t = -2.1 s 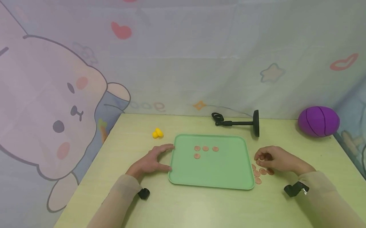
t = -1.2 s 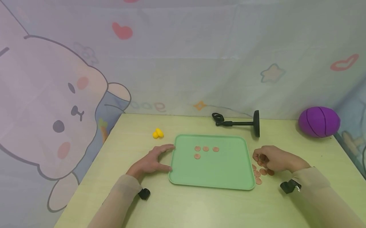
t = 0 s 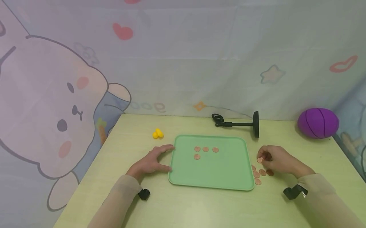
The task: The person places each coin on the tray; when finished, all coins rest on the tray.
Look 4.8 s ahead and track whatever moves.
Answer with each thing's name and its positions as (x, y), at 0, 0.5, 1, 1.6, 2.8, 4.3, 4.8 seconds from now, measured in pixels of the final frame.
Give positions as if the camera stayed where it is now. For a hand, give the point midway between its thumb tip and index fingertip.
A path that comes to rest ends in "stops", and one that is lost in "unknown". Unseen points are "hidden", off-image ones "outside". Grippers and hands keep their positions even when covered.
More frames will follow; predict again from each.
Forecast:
copper coin: (260, 160) (260, 160) (261, 160) (260, 159) (230, 156) (208, 158) (206, 157)
right hand: (254, 158) (252, 157) (253, 158) (252, 158) (225, 154) (205, 156) (204, 155)

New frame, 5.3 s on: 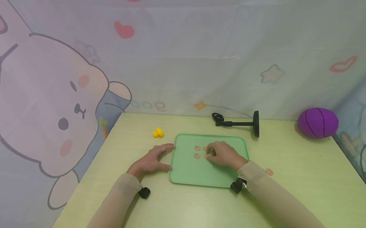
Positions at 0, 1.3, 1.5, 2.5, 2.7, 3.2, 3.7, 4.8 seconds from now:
right hand: (204, 153) (243, 152) (249, 155) (259, 165) stops

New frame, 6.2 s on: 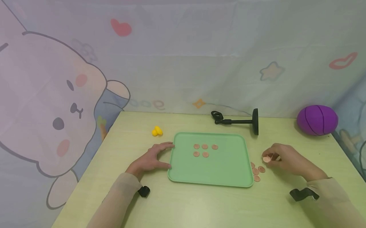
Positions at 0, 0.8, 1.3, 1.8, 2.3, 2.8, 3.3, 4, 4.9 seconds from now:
copper coin: (266, 159) (236, 158) (225, 156) (221, 156) (216, 155) stops
right hand: (258, 158) (230, 157) (219, 156) (215, 154) (212, 152) (212, 152) (213, 152) (244, 153) (253, 165)

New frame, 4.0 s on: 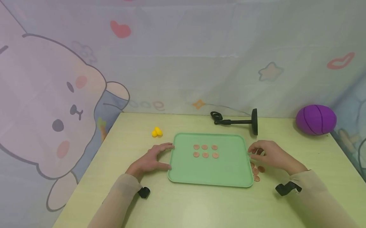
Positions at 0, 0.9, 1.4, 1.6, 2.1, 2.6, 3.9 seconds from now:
right hand: (244, 153) (253, 165) stops

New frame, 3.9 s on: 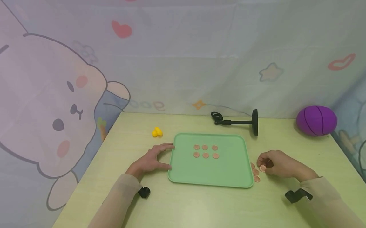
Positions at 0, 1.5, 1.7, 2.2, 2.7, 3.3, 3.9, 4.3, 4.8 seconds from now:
copper coin: (262, 168) (264, 166) (263, 166) (259, 159) (243, 156) (218, 160) (202, 163) (198, 163) (197, 163)
right hand: (255, 166) (256, 165) (254, 164) (250, 158) (236, 155) (214, 159) (200, 162) (195, 161) (194, 161)

